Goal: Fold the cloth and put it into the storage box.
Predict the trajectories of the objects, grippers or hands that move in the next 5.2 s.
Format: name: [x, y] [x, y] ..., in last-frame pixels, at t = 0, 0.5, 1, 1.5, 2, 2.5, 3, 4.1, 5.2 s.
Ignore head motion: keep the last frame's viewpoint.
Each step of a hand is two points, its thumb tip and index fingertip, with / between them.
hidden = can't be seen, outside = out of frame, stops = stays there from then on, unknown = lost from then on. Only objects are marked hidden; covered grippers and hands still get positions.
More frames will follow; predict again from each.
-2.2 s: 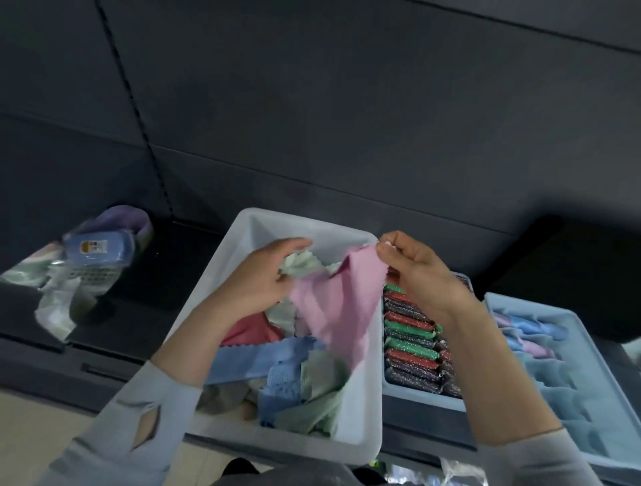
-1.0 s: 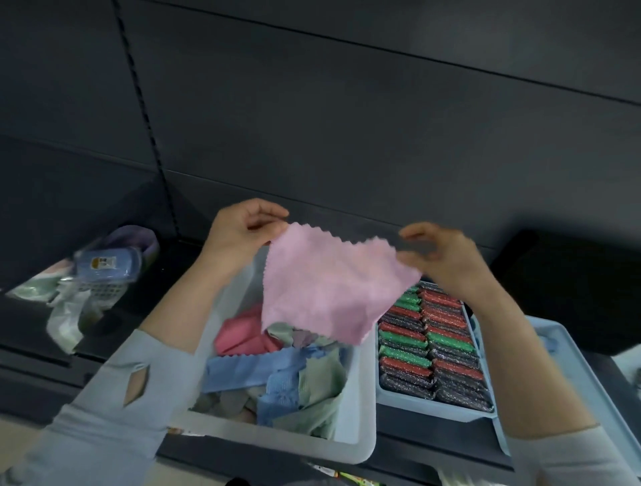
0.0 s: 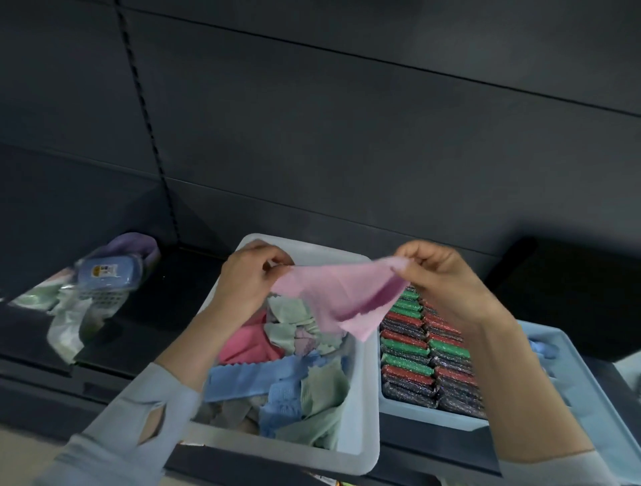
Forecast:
light pink cloth: [343, 291] [344, 294] [360, 329] [361, 274] [339, 292] [339, 305] [373, 275] [350, 288] [330, 284]
left hand: [287, 268]/[292, 265] [338, 259]/[350, 259] [350, 276]/[356, 281] [351, 283]/[343, 259] [336, 238]/[340, 221] [344, 242]/[350, 242] [298, 308]/[306, 318] [353, 236]/[346, 238] [321, 222]/[329, 220]
right hand: [393, 268]/[388, 267] [367, 266]/[368, 257] [371, 271]/[359, 254] [377, 244]/[385, 254] [383, 245]/[384, 246] [362, 261]/[363, 243] [417, 210]/[423, 229] [378, 242]/[387, 252] [350, 280]/[352, 272]

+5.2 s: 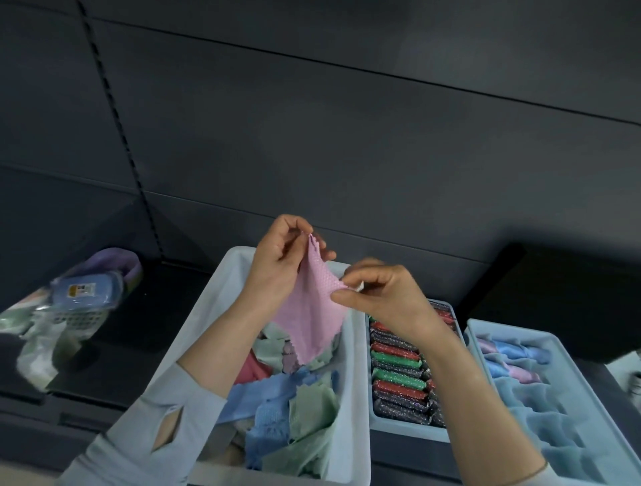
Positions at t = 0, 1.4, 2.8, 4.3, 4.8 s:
light pink cloth: [312, 304] [344, 301] [344, 309] [339, 327] [334, 319]
left hand: [303, 237]/[311, 236] [316, 253]/[320, 256] [328, 296]/[331, 283] [331, 305]/[338, 296] [326, 310]/[326, 300]
right hand: [333, 298]/[336, 290] [369, 259]/[382, 263] [352, 293]/[343, 281] [355, 299]/[344, 296] [361, 299]/[341, 294]

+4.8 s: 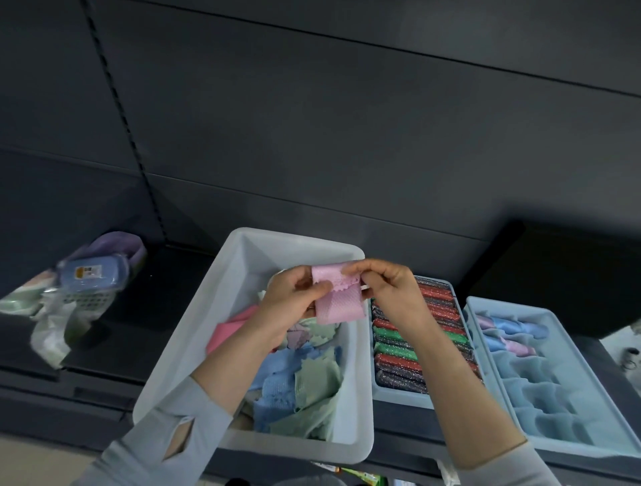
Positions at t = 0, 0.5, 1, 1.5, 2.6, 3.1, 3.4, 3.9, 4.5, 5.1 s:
light pink cloth: [338, 293] [363, 304] [481, 348] [563, 345] hidden [543, 350] stops
pale mauve cloth: [296, 338] [296, 338] [296, 338] [296, 338] [296, 338] [296, 338] [294, 332] [302, 301] [337, 294] [329, 298]
left hand: [330, 284]/[330, 276] [342, 293]/[352, 284] [461, 349]/[468, 327] [516, 354]/[522, 337] [495, 333]/[502, 317] [280, 364]/[279, 344] [266, 373]/[263, 354] [269, 329]/[268, 293] [341, 270]/[340, 240] [314, 233]/[325, 230]
right hand: [364, 274]/[344, 269] [372, 311]/[360, 292] [476, 356]/[472, 343] [575, 353]/[560, 341] [529, 341]/[519, 327] [362, 337]/[347, 328] [303, 335]/[304, 330] [316, 295]/[318, 293] [355, 235]/[351, 223] [354, 240]/[349, 247]

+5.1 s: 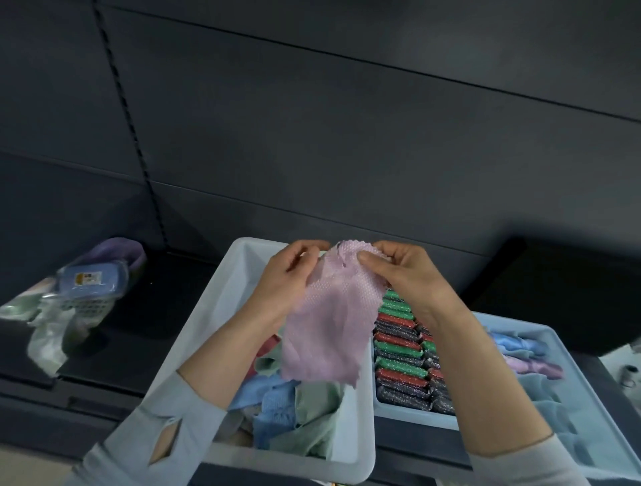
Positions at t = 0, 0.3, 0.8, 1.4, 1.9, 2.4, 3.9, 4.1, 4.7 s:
pale mauve cloth: [333, 313] [355, 288] [341, 298] [345, 280] [342, 273] [345, 319] [339, 283] [340, 290] [336, 304]
left hand: [319, 247]/[330, 245] [341, 269]/[329, 236] [337, 236]/[321, 262] [349, 234]/[347, 246] [340, 230]/[352, 225] [335, 290]/[337, 288] [318, 250]/[323, 256] [339, 266]/[341, 271] [331, 286]/[334, 282]
right hand: [359, 255]/[353, 262] [360, 247]/[358, 251] [371, 244]/[387, 253] [364, 229]/[362, 232] [354, 261]/[352, 253] [351, 283]/[342, 293] [343, 271]/[349, 278] [351, 273]/[347, 281] [360, 292]/[339, 290]

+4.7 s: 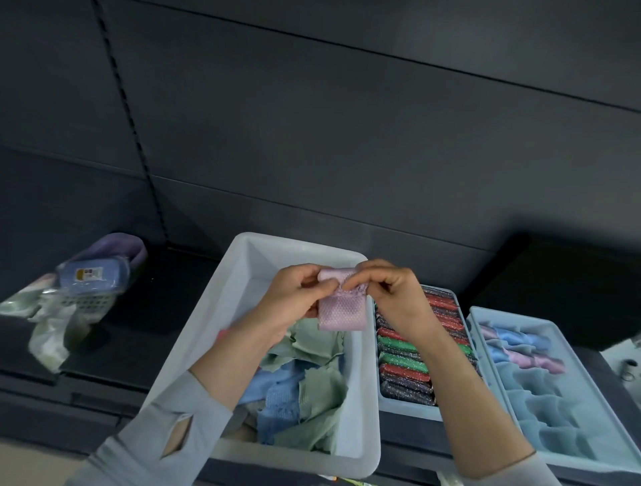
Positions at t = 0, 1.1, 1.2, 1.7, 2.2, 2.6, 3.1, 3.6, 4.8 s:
pale mauve cloth: [342, 300] [443, 349] [478, 365] [528, 376] [502, 376] [509, 378] [509, 378] [509, 378] hidden
coral pink cloth: [223, 334] [223, 334] [223, 334] [223, 334] [223, 334] [223, 334] [256, 333] [285, 300] [341, 311]
left hand: [336, 281]/[338, 277] [422, 339]/[432, 326] [454, 356]/[464, 341] [510, 400]/[501, 379] [507, 399]/[497, 379] [493, 390]/[492, 371] [255, 347]/[264, 320] [272, 292]/[266, 298] [328, 277]/[327, 274]
right hand: [365, 288]/[344, 285] [444, 355]/[435, 345] [477, 370]/[473, 360] [529, 381]/[529, 375] [500, 372]/[492, 368] [510, 360]/[500, 355] [344, 332]/[331, 323] [311, 311]/[310, 317] [377, 263]/[362, 258]

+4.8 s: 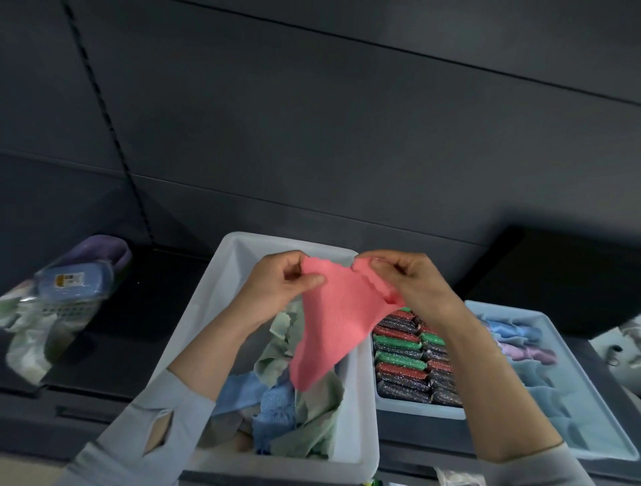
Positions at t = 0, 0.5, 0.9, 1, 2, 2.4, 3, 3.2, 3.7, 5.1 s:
coral pink cloth: [335, 313] [347, 293] [321, 294] [320, 290] [337, 290] [339, 300] [357, 311] [336, 309] [360, 296] [332, 277]
left hand: [322, 280]/[320, 276] [358, 265]/[360, 257] [337, 253]/[339, 246] [331, 249]/[334, 244] [324, 246]/[322, 252] [328, 248]/[326, 255] [343, 273]/[347, 256] [348, 271]/[354, 263] [347, 280]/[345, 275] [284, 230]/[281, 231]
right hand: [372, 263]/[357, 259] [360, 249]/[364, 243] [365, 285]/[370, 275] [368, 280]/[373, 276] [365, 266]/[364, 254] [367, 267]/[364, 262] [372, 259]/[378, 258] [352, 276]/[358, 272] [373, 248]/[372, 251] [419, 255]/[420, 255]

